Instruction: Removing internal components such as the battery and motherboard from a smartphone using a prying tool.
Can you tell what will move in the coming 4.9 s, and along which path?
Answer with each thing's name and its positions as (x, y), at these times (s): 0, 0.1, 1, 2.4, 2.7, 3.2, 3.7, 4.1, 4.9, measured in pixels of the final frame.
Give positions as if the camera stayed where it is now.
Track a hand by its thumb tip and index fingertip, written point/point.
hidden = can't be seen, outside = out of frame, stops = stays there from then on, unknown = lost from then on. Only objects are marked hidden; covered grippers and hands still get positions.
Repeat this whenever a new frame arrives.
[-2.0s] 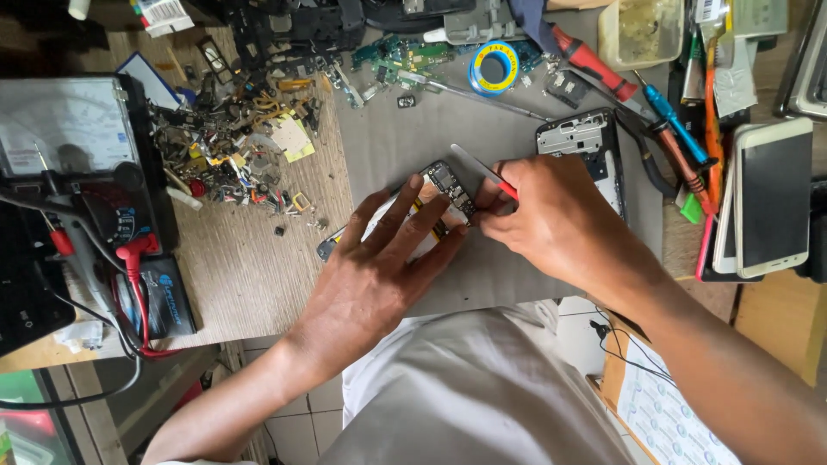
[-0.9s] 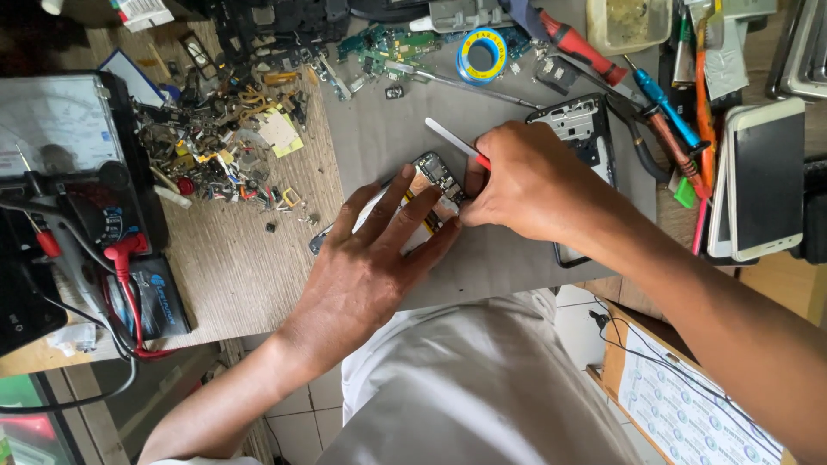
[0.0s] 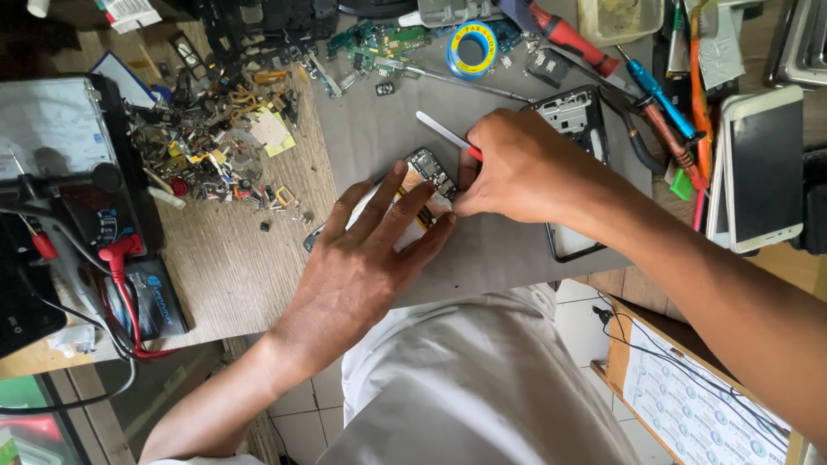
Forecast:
opened smartphone with exposed battery and motherboard: (386, 213) (386, 213) (384, 215) (388, 217) (389, 217) (405, 220) (411, 205) (426, 201) (422, 225)
metal tweezers with red grip: (474, 152) (472, 152) (471, 155) (473, 155) (465, 154) (481, 146) (523, 208) (537, 164) (515, 197)
left hand: (395, 238)/(444, 215) (393, 239)/(444, 215) (398, 237)/(444, 217) (416, 237)/(446, 217) (420, 233)/(443, 220) (440, 256)/(419, 194) (432, 239)/(361, 143) (420, 207)/(388, 133) (416, 206)/(397, 180)
right hand: (470, 209)/(491, 199) (469, 213)/(492, 195) (476, 209)/(496, 193) (478, 209)/(487, 201) (468, 215)/(490, 194) (496, 196)/(484, 190) (472, 213)/(462, 170) (487, 158)/(476, 121) (460, 199)/(452, 152)

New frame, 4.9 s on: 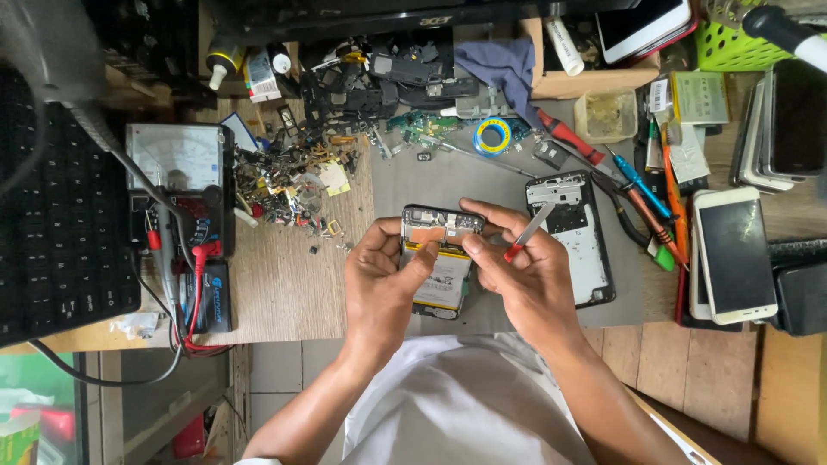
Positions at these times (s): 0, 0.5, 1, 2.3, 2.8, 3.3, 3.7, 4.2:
opened smartphone with exposed battery and motherboard: (441, 261) (455, 264) (455, 268) (444, 272) (437, 268) (435, 273) stops
metal tweezers with red grip: (516, 248) (518, 249) (513, 252) (502, 261) (503, 269) (471, 272) (468, 267) (492, 262)
left hand: (438, 244)/(426, 224) (458, 257)/(444, 228) (460, 275)/(452, 243) (452, 264)/(433, 243) (444, 260)/(427, 241) (430, 249)/(424, 244) (426, 256)/(422, 250) (428, 257)/(424, 251)
right hand: (473, 245)/(470, 209) (463, 249)/(478, 196) (464, 255)/(478, 204) (465, 256)/(465, 217) (460, 259)/(478, 215) (461, 257)/(453, 253) (457, 258)/(452, 251) (449, 261)/(464, 240)

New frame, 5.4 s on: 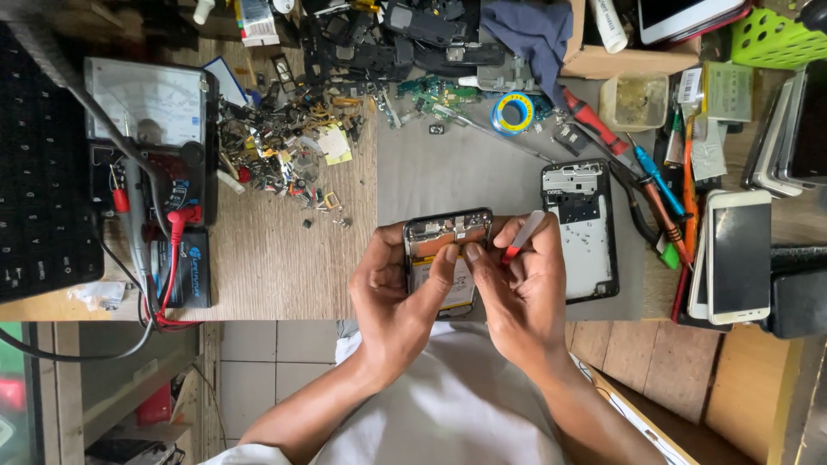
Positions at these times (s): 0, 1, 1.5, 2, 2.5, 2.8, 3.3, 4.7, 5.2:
opened smartphone with exposed battery and motherboard: (447, 264) (433, 257) (439, 261) (441, 256) (434, 245) (435, 247) (432, 252) stops
metal tweezers with red grip: (512, 252) (506, 240) (485, 302) (480, 298) (465, 290) (469, 296) (460, 294) stops
left hand: (455, 252)/(437, 234) (419, 238)/(409, 240) (429, 249)/(407, 258) (437, 241)/(418, 237) (428, 232)/(407, 197) (430, 230)/(410, 190) (424, 233)/(407, 198) (424, 233)/(414, 198) (423, 233)/(414, 204)
right hand: (470, 249)/(496, 242) (462, 245)/(480, 239) (472, 258)/(454, 241) (426, 300)/(450, 233) (413, 282)/(439, 221) (417, 280)/(448, 228) (415, 280)/(440, 225) (419, 290)/(445, 228) (418, 291)/(444, 236)

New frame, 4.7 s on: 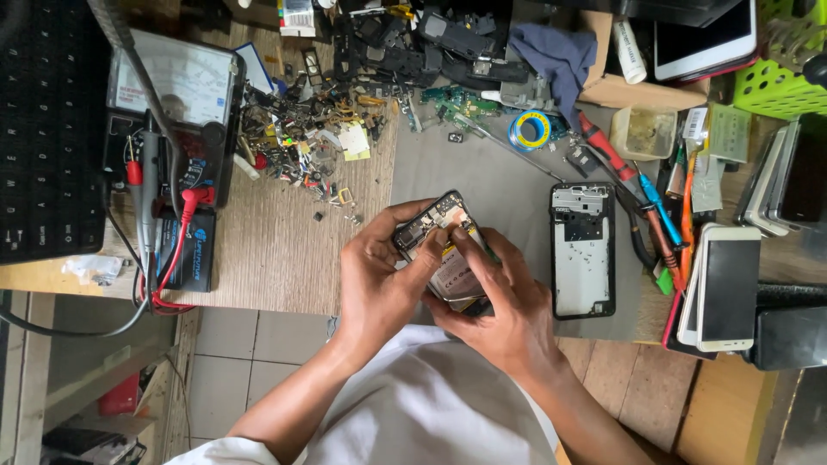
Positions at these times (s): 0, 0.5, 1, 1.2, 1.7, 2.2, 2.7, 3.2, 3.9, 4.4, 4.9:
opened smartphone with exposed battery and motherboard: (447, 256) (446, 260) (447, 261) (446, 261) (445, 264) (446, 265) (446, 265) (447, 266) (448, 267) (456, 267) (461, 266)
metal tweezers with red grip: (469, 298) (469, 301) (469, 300) (468, 301) (465, 303) (467, 306) (468, 302) (461, 306) (472, 303) (480, 314) (542, 288)
left hand: (441, 234)/(434, 199) (439, 234)/(432, 206) (440, 236)/(432, 205) (443, 237)/(434, 209) (446, 228)/(445, 226) (448, 228)/(446, 226) (442, 239)/(445, 222) (432, 234)/(439, 232) (445, 233)/(448, 227) (453, 243)/(454, 232) (461, 248)/(457, 219)
right hand: (427, 291)/(463, 231) (427, 292)/(460, 239) (427, 292)/(458, 237) (427, 290)/(458, 234) (430, 292)/(457, 243) (429, 294)/(468, 247) (435, 294)/(463, 245) (445, 299)/(460, 250) (429, 300)/(466, 248) (436, 294)/(467, 253) (502, 273)/(517, 224)

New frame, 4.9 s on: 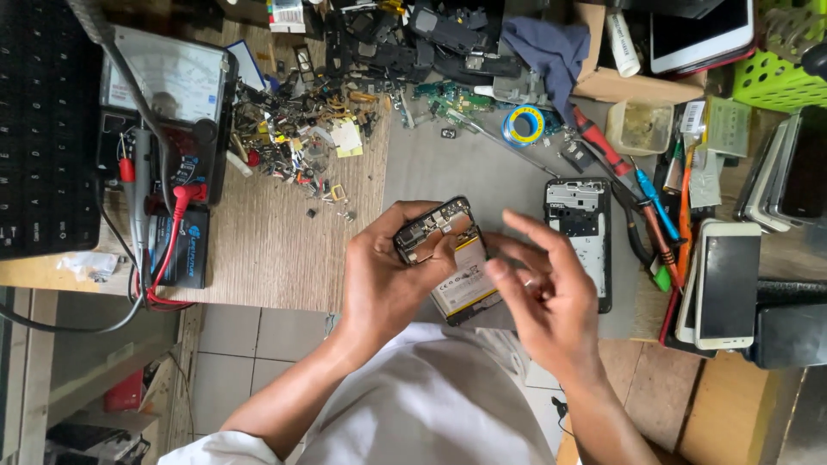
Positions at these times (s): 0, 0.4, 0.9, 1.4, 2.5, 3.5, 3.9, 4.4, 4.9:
opened smartphone with exposed battery and motherboard: (451, 261) (454, 261) (452, 257) (452, 261) (459, 269) (460, 271) stops
metal tweezers with red grip: (531, 283) (545, 238) (543, 238) (514, 249) (529, 260) (546, 258) (553, 250) (557, 250) (541, 264)
left hand: (451, 243)/(447, 214) (457, 244)/(451, 210) (450, 240)/(444, 210) (453, 243)/(447, 214) (466, 247)/(463, 218) (467, 250)/(466, 219) (472, 257)/(471, 224) (464, 260)/(462, 228) (464, 251)/(465, 219)
right hand: (492, 268)/(507, 219) (477, 235)/(480, 220) (481, 227)/(478, 216) (488, 231)/(480, 223) (495, 240)/(482, 241) (491, 247)/(497, 225) (491, 254)/(496, 239) (503, 251)/(497, 240) (486, 268)/(491, 234)

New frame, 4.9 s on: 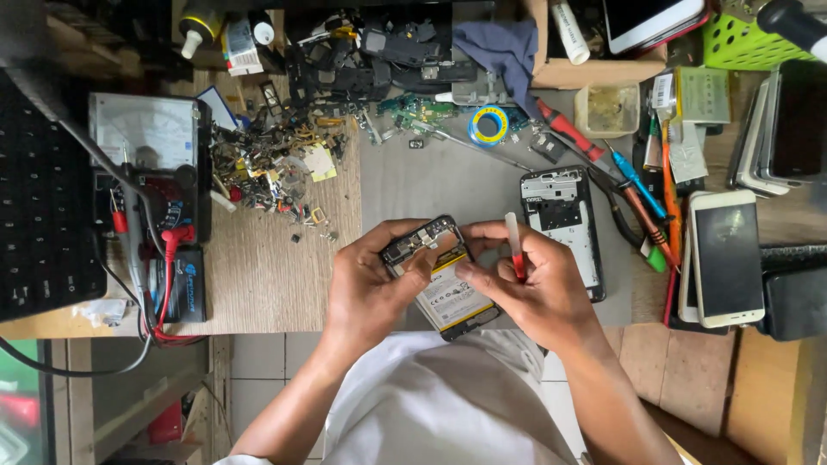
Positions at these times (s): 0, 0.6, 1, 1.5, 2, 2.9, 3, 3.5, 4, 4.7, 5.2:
opened smartphone with exposed battery and motherboard: (443, 278) (448, 283) (445, 282) (431, 260) (423, 285) (431, 289) (433, 289) (436, 286) (435, 288) (439, 272) (439, 270)
metal tweezers with red grip: (518, 261) (516, 267) (511, 268) (488, 289) (467, 310) (465, 329) (465, 330) (455, 348) (448, 362) (481, 323) (502, 272)
left hand: (436, 258)/(435, 226) (444, 264)/(448, 228) (444, 260)/(450, 229) (391, 239)/(383, 193) (376, 287)/(358, 281) (389, 319)/(374, 316) (392, 318)/(376, 319) (401, 317)/(383, 310) (403, 315)/(386, 310) (408, 288)/(394, 275) (403, 289)/(389, 276)
right hand: (464, 272)/(466, 237) (464, 270)/(471, 244) (460, 264)/(469, 246) (441, 304)/(465, 243) (427, 307)/(417, 301) (421, 323)/(424, 316) (422, 318)/(425, 311) (425, 305)/(420, 312) (423, 315)/(427, 309) (462, 293)/(443, 278) (440, 279)/(451, 270)

